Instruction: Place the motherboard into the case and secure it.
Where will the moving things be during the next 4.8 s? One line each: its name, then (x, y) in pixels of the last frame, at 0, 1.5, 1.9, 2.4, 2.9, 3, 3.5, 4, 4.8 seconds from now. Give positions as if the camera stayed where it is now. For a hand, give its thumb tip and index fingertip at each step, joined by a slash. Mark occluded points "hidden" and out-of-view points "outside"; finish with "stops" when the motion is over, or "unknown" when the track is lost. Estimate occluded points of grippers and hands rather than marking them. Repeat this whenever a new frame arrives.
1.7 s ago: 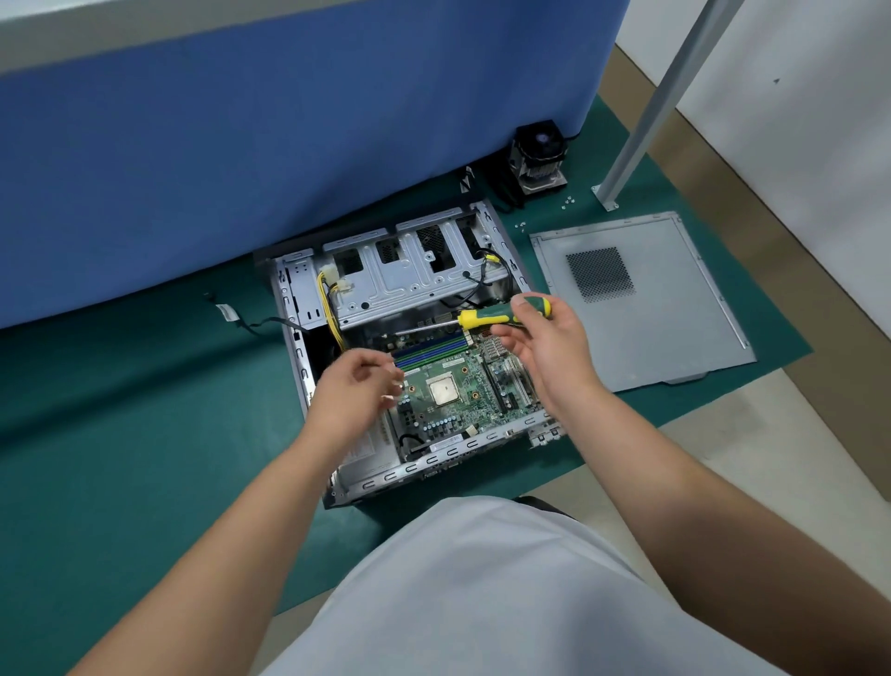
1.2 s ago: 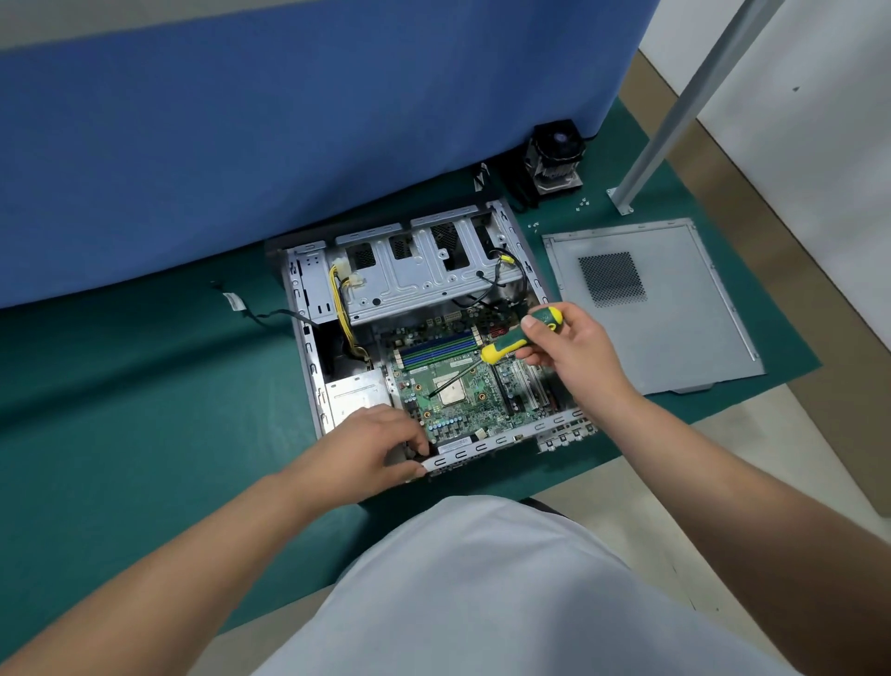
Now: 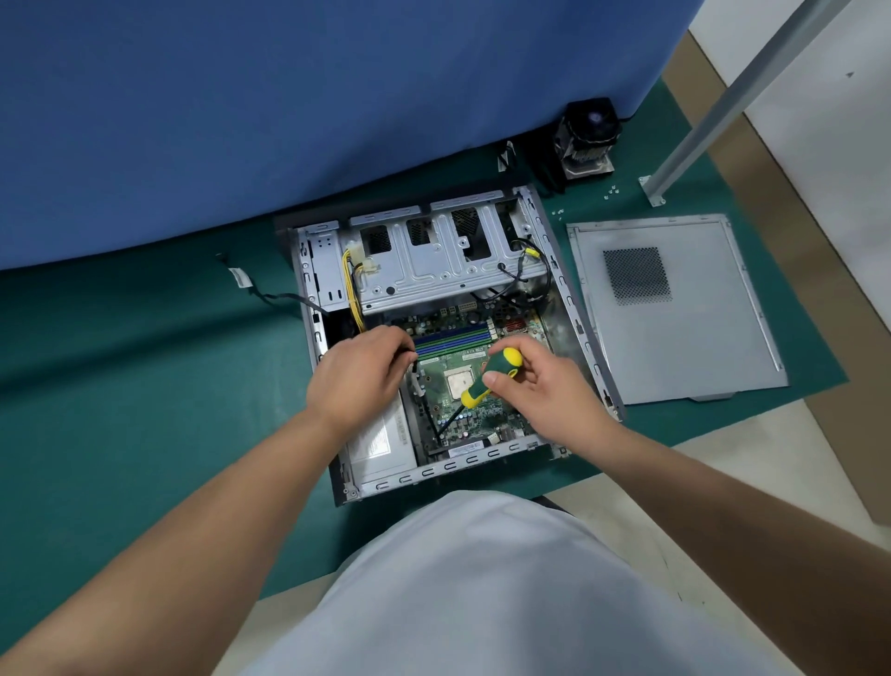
yellow and green screwdriver: (475, 394) (433, 428) (432, 425) (432, 436) (433, 441) (432, 443) (433, 441) (424, 445) (465, 407)
left hand: (410, 351)/(409, 351) (412, 356)/(411, 347) (434, 458)/(427, 414) (452, 467)/(430, 420) (443, 459)/(429, 428) (439, 456)/(434, 430) (446, 463)/(441, 423) (434, 461)/(435, 436) (464, 427)/(459, 403)
right hand: (487, 377)/(488, 356) (429, 431)/(424, 406) (393, 452)/(438, 404) (397, 439)/(439, 408) (400, 456)/(433, 408) (415, 456)/(421, 407) (416, 442)/(426, 405) (423, 442)/(417, 401) (459, 402)/(479, 373)

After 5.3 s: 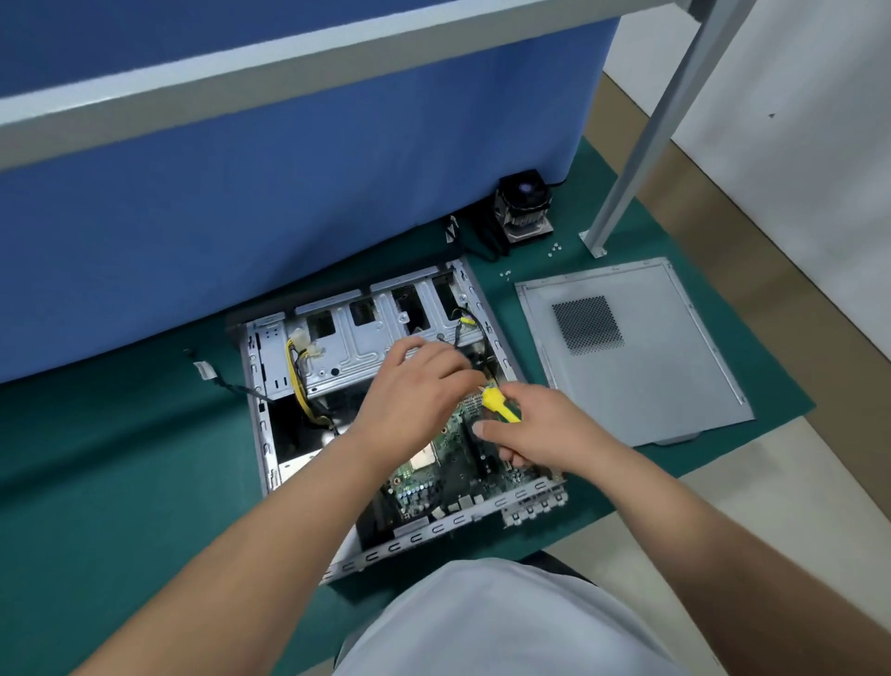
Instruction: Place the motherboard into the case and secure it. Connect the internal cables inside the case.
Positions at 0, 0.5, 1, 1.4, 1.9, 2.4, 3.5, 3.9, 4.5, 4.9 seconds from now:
yellow and green screwdriver: (494, 400) (513, 349) (514, 353) (505, 353) (499, 336) (544, 351) (516, 361) hidden hidden hidden
open metal computer case: (390, 411) (390, 411) (390, 411) (396, 403) (392, 394) (393, 398) (384, 392) stops
black cable with yellow connector: (458, 334) (450, 329) (418, 324) (421, 317) (407, 310) (410, 310) (437, 326) stops
thin fan cable with white connector: hidden (442, 501) (442, 501) (442, 501) (442, 501) (442, 501) (437, 495) (436, 492) (448, 468) (459, 446)
left hand: (461, 386)/(481, 370) (443, 354)/(434, 347) (433, 334)/(416, 330) (428, 344)/(425, 329) (422, 334)/(417, 322) (418, 340)/(415, 311) (413, 350)/(413, 319) (364, 418)/(368, 386) (350, 425)/(351, 407) (348, 425)/(349, 412)
right hand: (481, 418)/(491, 413) (494, 373)/(518, 364) (501, 373)/(520, 365) (501, 374)/(512, 360) (496, 355)/(507, 342) (543, 359)/(549, 364) (470, 404)/(460, 398) (436, 495)/(434, 491) (447, 461)/(449, 467) (459, 418)/(455, 419)

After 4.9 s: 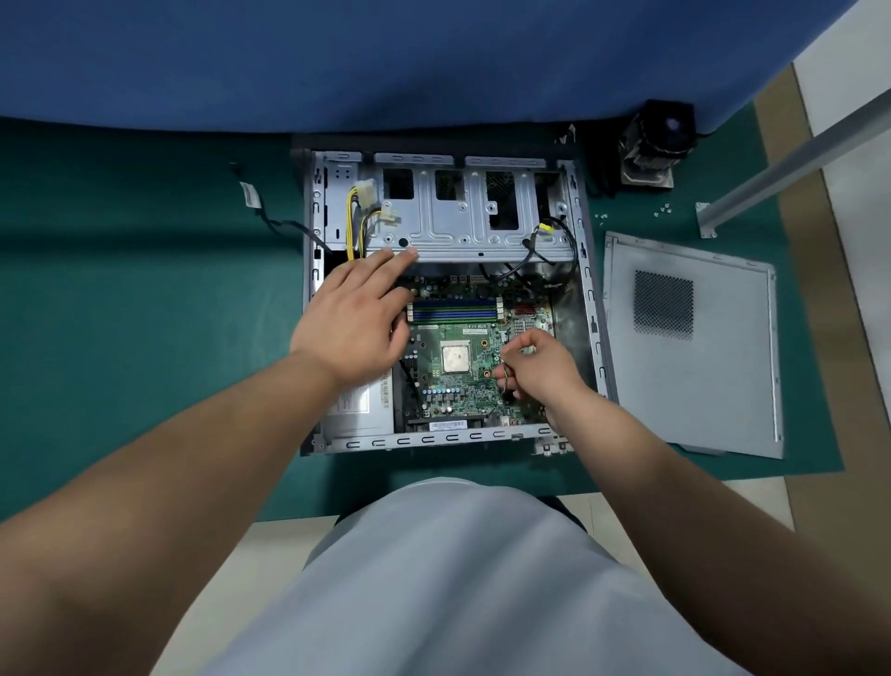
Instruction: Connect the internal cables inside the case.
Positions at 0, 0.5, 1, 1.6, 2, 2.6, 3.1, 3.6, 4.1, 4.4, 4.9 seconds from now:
left hand: (403, 315)/(402, 301) (403, 317)/(398, 314) (405, 318)/(393, 322) stops
right hand: (510, 351)/(506, 351) (505, 374)/(495, 368) (512, 376)/(509, 388) (508, 392)/(511, 396) (508, 394)/(509, 397) (508, 393)/(504, 394) (513, 392)/(507, 394) (516, 388)/(506, 393) (519, 389)/(512, 398) (519, 387)/(510, 393) (521, 384)/(510, 390)

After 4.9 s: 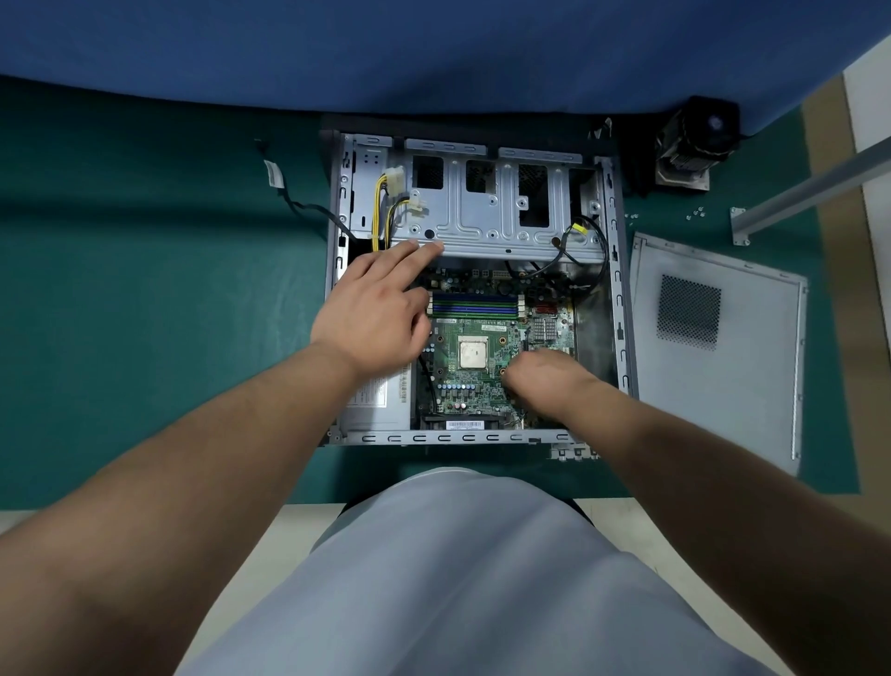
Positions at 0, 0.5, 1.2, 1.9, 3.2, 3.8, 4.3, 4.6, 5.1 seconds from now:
black cable with orange connector: hidden hidden hidden hidden (558, 285) (593, 255) (582, 276) (580, 305) (558, 340)
left hand: (426, 313)/(415, 318) (428, 314)/(415, 318) (426, 312)/(414, 322) (426, 312)/(424, 304) (523, 275)/(535, 260) (578, 214)/(582, 211) (594, 250)/(592, 240) (573, 306)/(581, 298) (556, 339)/(561, 328)
right hand: (538, 386)/(527, 391) (539, 389)/(530, 394) (522, 395)/(526, 389) (613, 239)/(607, 228) (609, 281)/(605, 268) (614, 268)/(609, 253) (567, 334)/(564, 324) (607, 304)/(600, 286) (574, 340)/(577, 321)

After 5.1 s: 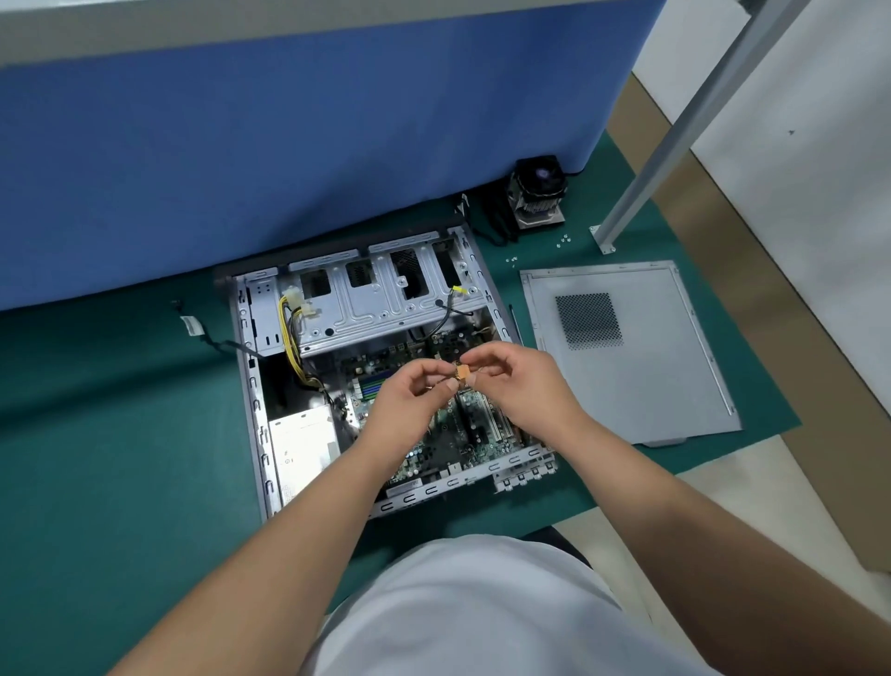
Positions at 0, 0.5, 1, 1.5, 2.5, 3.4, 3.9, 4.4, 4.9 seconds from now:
black cable with orange connector: (448, 383) (446, 394) (427, 407) (428, 431) (430, 439) (428, 441) (438, 442) stops
black cable with yellow connector: (448, 307) (448, 307) (448, 307) (448, 307) (448, 307) (448, 307) (448, 307) (445, 312) (454, 347)
left hand: (455, 382)/(456, 372) (471, 400)/(470, 389) (493, 408)/(500, 399) (510, 427)/(512, 424) (509, 430)/(512, 419) (512, 429)/(500, 396) (472, 385)/(470, 381) (439, 328)/(432, 311) (452, 345)/(454, 343)
right hand: (467, 378)/(462, 361) (464, 316)/(455, 288) (431, 290)/(426, 264) (432, 287)/(427, 263) (435, 288)/(426, 263) (436, 287)/(426, 264) (440, 282)/(447, 251) (465, 295)/(463, 294) (462, 352)/(459, 331)

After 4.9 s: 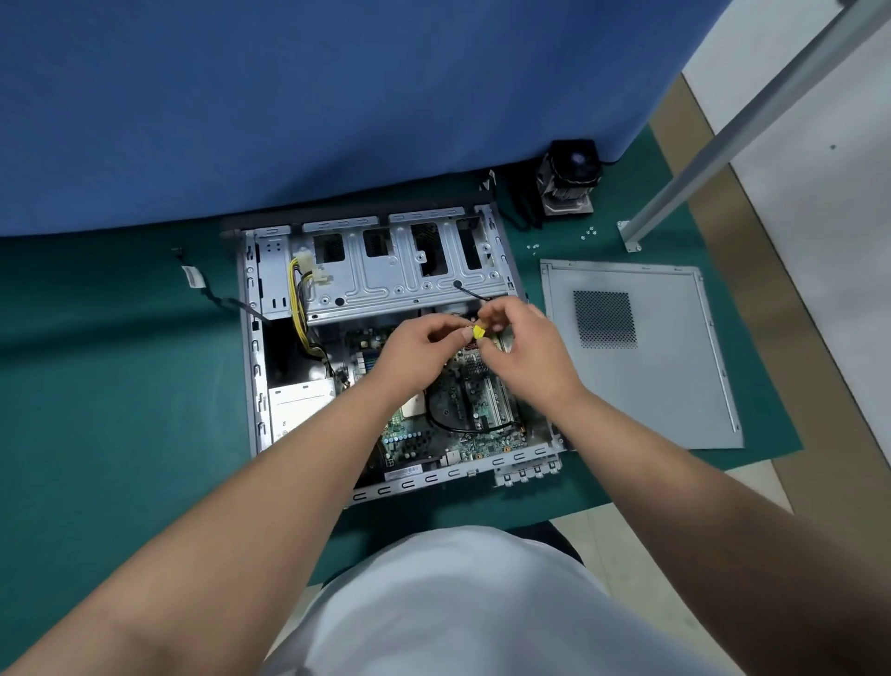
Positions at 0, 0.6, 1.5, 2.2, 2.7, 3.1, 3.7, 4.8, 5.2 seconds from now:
black cable with yellow connector: (469, 333) (454, 363) (483, 356) (492, 343) (495, 342) (498, 343) (497, 340) (495, 343) (469, 368)
left hand: (470, 332)/(471, 329) (465, 364)/(466, 359) (489, 356)/(485, 353) (497, 337)/(495, 332) (499, 339)/(493, 338) (500, 335)/(492, 335) (497, 334)/(492, 335) (496, 335)/(489, 330) (416, 344)/(430, 330)
right hand: (479, 340)/(479, 318) (450, 278)/(448, 239) (429, 262)/(429, 234) (428, 262)/(428, 247) (428, 262)/(429, 244) (427, 261)/(428, 243) (428, 260)/(428, 241) (446, 238)/(432, 226) (452, 240)/(436, 227)

